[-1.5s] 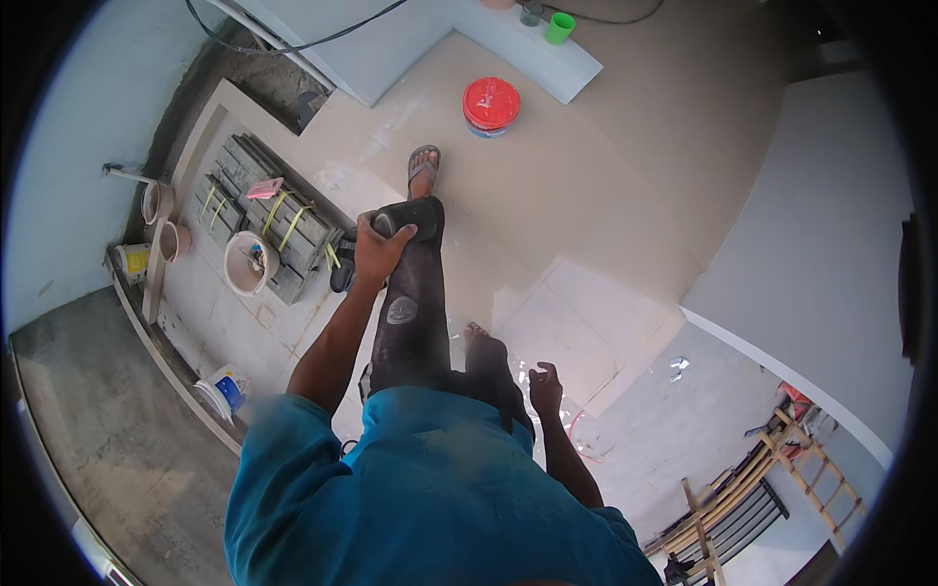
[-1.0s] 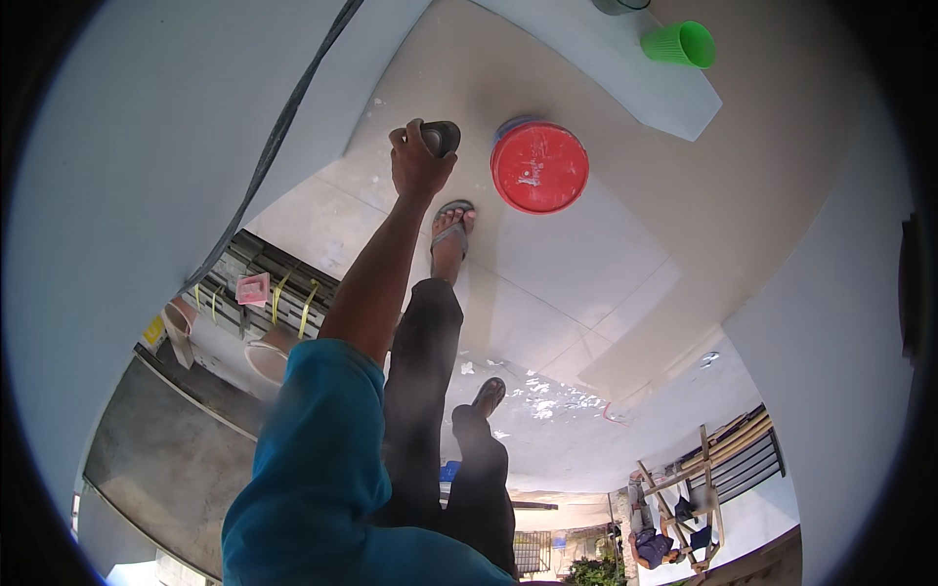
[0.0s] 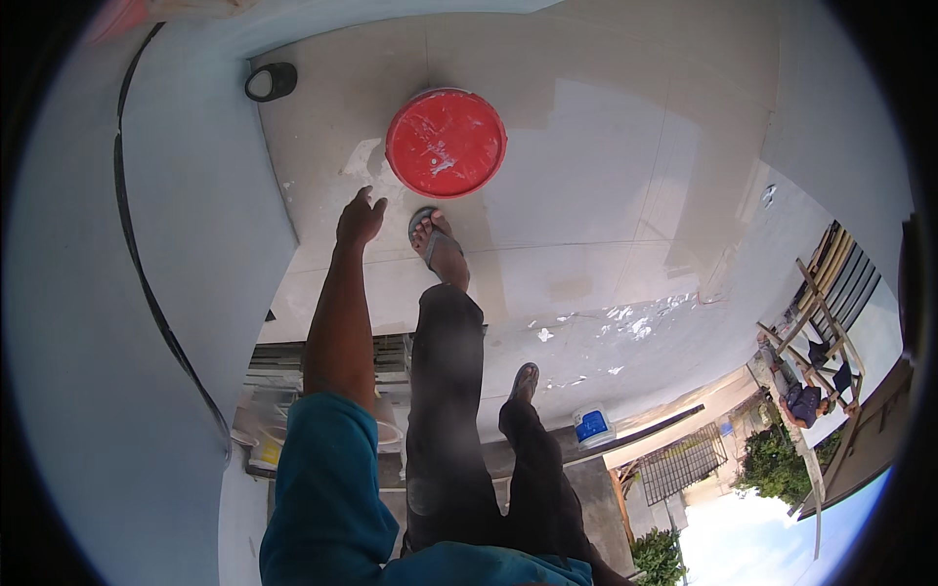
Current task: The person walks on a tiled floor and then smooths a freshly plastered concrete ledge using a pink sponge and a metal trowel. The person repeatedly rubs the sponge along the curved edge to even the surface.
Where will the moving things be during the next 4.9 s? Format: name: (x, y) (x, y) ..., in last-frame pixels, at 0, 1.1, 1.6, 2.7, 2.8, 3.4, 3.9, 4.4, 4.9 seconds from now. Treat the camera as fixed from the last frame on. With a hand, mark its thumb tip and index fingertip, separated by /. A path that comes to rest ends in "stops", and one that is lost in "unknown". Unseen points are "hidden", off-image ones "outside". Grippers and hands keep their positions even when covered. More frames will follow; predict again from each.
pink sponge float: (317, 385) (317, 385) (317, 385) (317, 385) (317, 385) (317, 385) (309, 363) (338, 498) (492, 557)
metal trowel with wooden handle: hidden hidden hidden hidden hidden hidden (314, 343) (343, 484) (507, 533)
left hand: (384, 202)/(362, 183) (604, 360)/(592, 336) (720, 415)/(721, 403) (511, 493)/(510, 487) (494, 492)/(494, 486) (478, 509)/(482, 504) (466, 517)/(470, 515) (428, 505)/(433, 496) (498, 532)/(490, 529)
right hand: (564, 468)/(562, 466) (547, 432)/(549, 424) (559, 460)/(553, 456) (455, 466)/(452, 459) (456, 463)/(455, 456) (386, 400)/(384, 392) (320, 348)/(320, 344) (350, 487)/(344, 485) (488, 550)/(489, 550)

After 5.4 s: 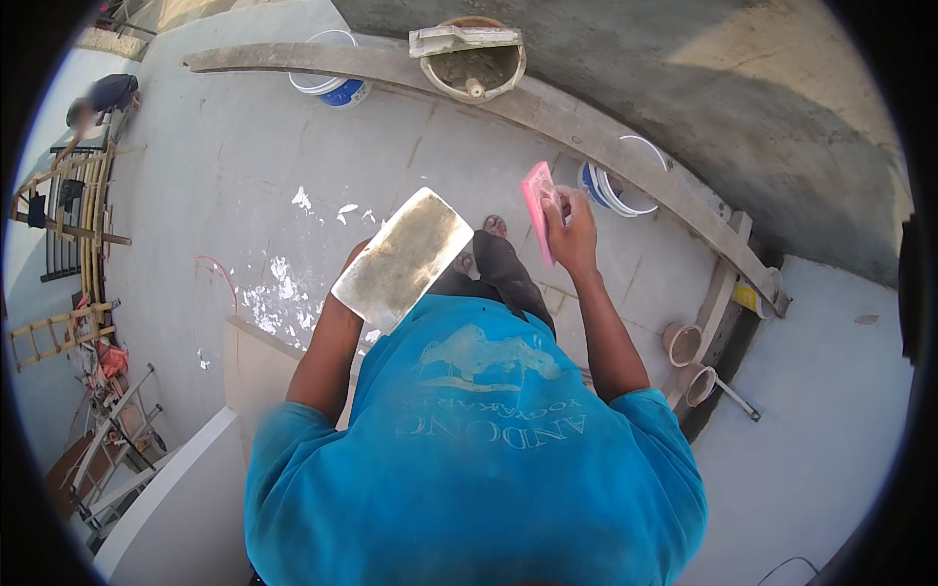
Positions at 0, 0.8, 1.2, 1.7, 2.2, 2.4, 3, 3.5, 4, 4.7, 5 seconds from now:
pink sponge float: (541, 211) (367, 93) (334, 14) (220, 21) hidden hidden hidden hidden hidden (261, 48) (309, 29)
metal trowel with wooden handle: (403, 259) (376, 160) (263, 160) (260, 70) outside hidden hidden hidden hidden hidden hidden
left hand: (395, 245)/(415, 233) (344, 134)/(354, 123) (241, 139)/(258, 124) (237, 49)/(244, 42) outside unknown
right hand: (544, 206)/(552, 198) (365, 83)/(381, 75) (342, 5)/(334, 10) (241, 13)/(247, 7) unknown

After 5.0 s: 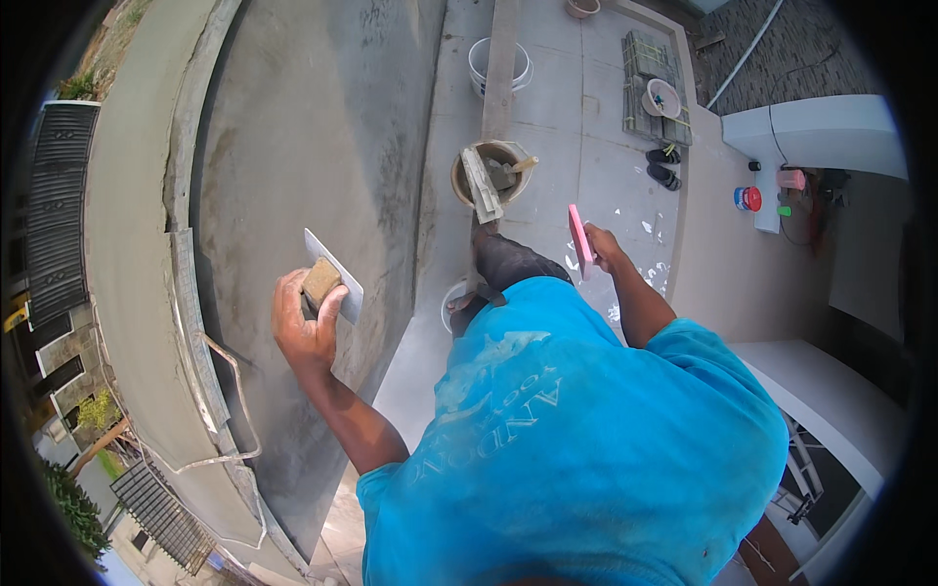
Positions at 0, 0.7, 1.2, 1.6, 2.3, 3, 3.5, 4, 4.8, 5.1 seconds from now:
pink sponge float: (580, 240) (596, 207) (653, 105) (661, 22) (624, 59) outside hidden hidden hidden hidden
metal trowel with wooden handle: (333, 275) (298, 181) outside outside outside outside hidden hidden outside hidden
left hand: (343, 286)/(312, 276) (287, 174)/(274, 177) outside outside outside outside unknown
right hand: (582, 228)/(577, 234) (607, 197)/(597, 200) (663, 101)/(653, 98) (670, 15)/(662, 18) (628, 56)/(625, 59) outside unknown

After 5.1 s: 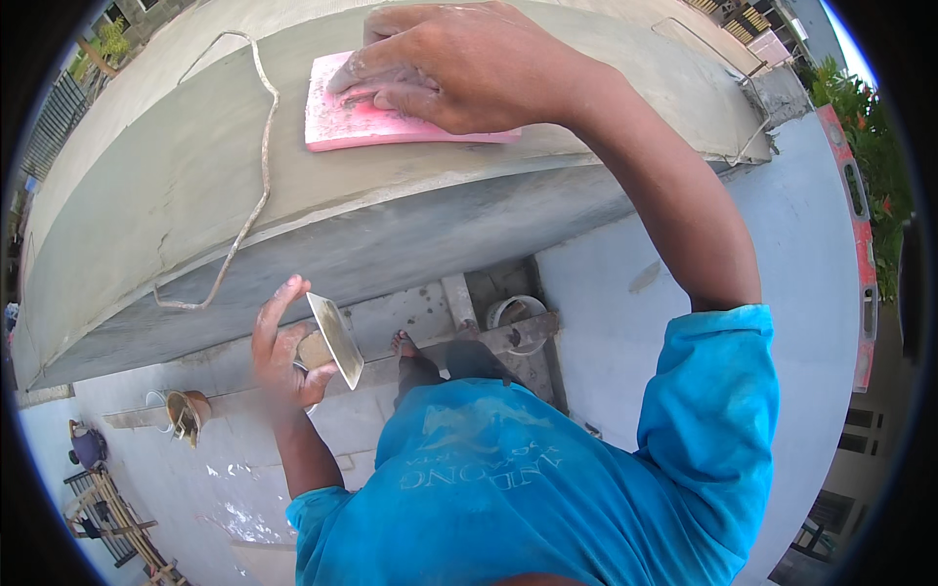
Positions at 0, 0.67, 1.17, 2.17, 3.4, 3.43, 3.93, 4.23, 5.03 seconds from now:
pink sponge float: (399, 105) (311, 142) (639, 126) (283, 133) (708, 170) (730, 178) (686, 70) (705, 162) (693, 59)
metal trowel with wooden handle: (334, 340) (206, 363) (171, 378) (157, 391) (159, 414) (161, 409) (160, 417) (172, 418) (177, 413)
left hand: (336, 363)/(305, 332) (123, 360)/(99, 290) (94, 363)/(73, 319) (101, 403)/(75, 341) (95, 380)/(85, 340) (96, 378)/(86, 338) (97, 380)/(80, 349) (103, 383)/(84, 355) (108, 374)/(101, 350)
right hand: (408, 85)/(379, 66) (307, 118)/(281, 114) (652, 116)/(618, 86) (282, 110)/(244, 119) (690, 145)/(669, 121) (724, 153)/(708, 129) (684, 51)/(677, 41) (701, 110)/(688, 86) (690, 34)/(686, 27)

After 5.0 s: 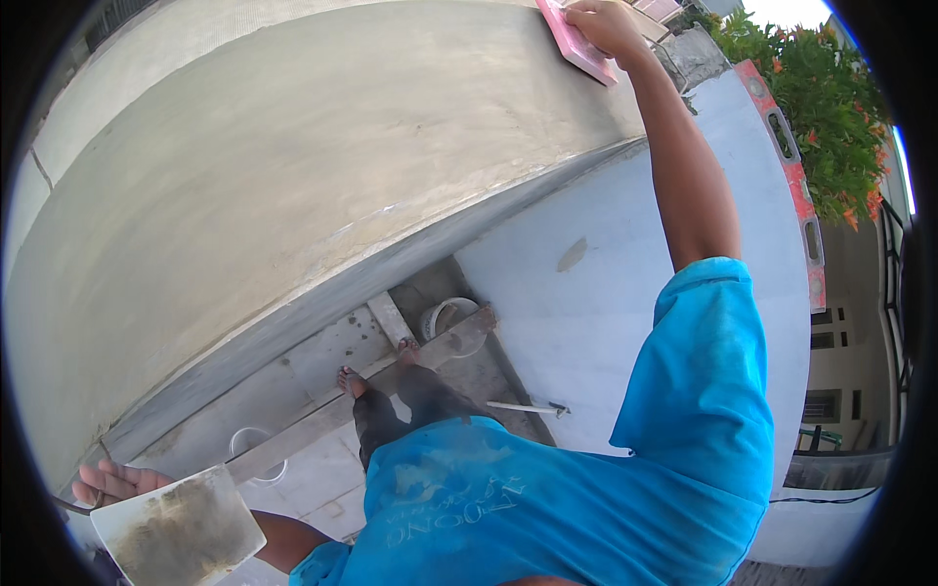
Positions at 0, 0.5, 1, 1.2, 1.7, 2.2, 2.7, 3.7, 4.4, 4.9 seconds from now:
pink sponge float: (576, 40) (582, 75) (450, 262) (583, 68) (357, 260) (241, 84) (491, 38) (270, 44) (303, 42) (518, 39)
metal trowel with wooden handle: (177, 530) (190, 536) (193, 526) (188, 513) (184, 521) (170, 520) (161, 520) (164, 514) (166, 505) (171, 515)
left hand: (103, 517)/(85, 492) (122, 513)/(90, 473) (123, 504)/(99, 439) (135, 500)/(99, 436) (142, 512)/(96, 466) (122, 535)/(82, 486) (128, 536)/(87, 487) (128, 539)/(84, 486) (124, 531)/(81, 480) (132, 541)/(87, 484)
right hand: (573, 15)/(567, 9) (577, 55)/(568, 40) (457, 193)/(422, 152) (571, 44)/(565, 31) (349, 196)/(310, 167) (221, 66)/(223, 50) (467, 19)/(459, 6) (256, 28)/(254, 17) (304, 15)/(291, 7) (500, 16)/(490, 1)

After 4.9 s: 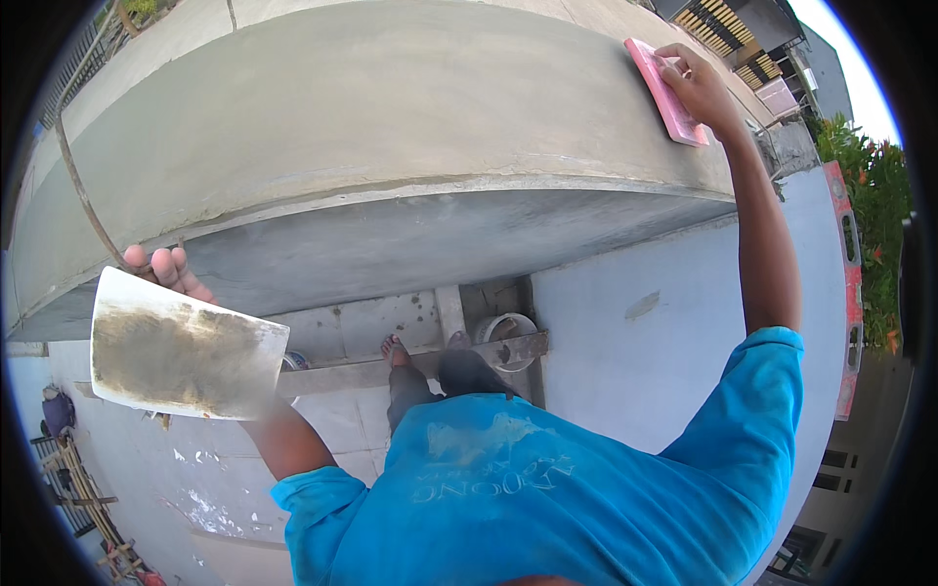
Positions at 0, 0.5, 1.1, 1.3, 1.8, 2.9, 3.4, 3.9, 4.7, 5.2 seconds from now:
pink sponge float: (665, 92) (659, 163) (653, 164) (665, 100) (708, 141) (713, 161) (688, 154) (640, 148) (650, 98) (452, 146)
metal trowel with wooden handle: (186, 350) (176, 367) (175, 361) (183, 339) (184, 346) (162, 349) (170, 363) (181, 371) (198, 341) (189, 348)
left hand: (124, 352)/(118, 271) (115, 374)/(111, 288) (124, 323)/(128, 269) (123, 320)/(130, 261) (128, 358)/(124, 280) (119, 308)/(122, 264) (126, 347)/(120, 289) (135, 349)/(127, 306) (133, 352)/(137, 272) (129, 357)/(140, 270)
right hand: (656, 67)/(650, 52) (661, 145)/(647, 124) (658, 142)/(644, 120) (667, 80)/(660, 66) (697, 116)/(692, 102) (708, 140)/(704, 129) (686, 125)/(684, 111) (645, 110)/(640, 94) (636, 69)/(632, 58) (450, 102)/(428, 81)

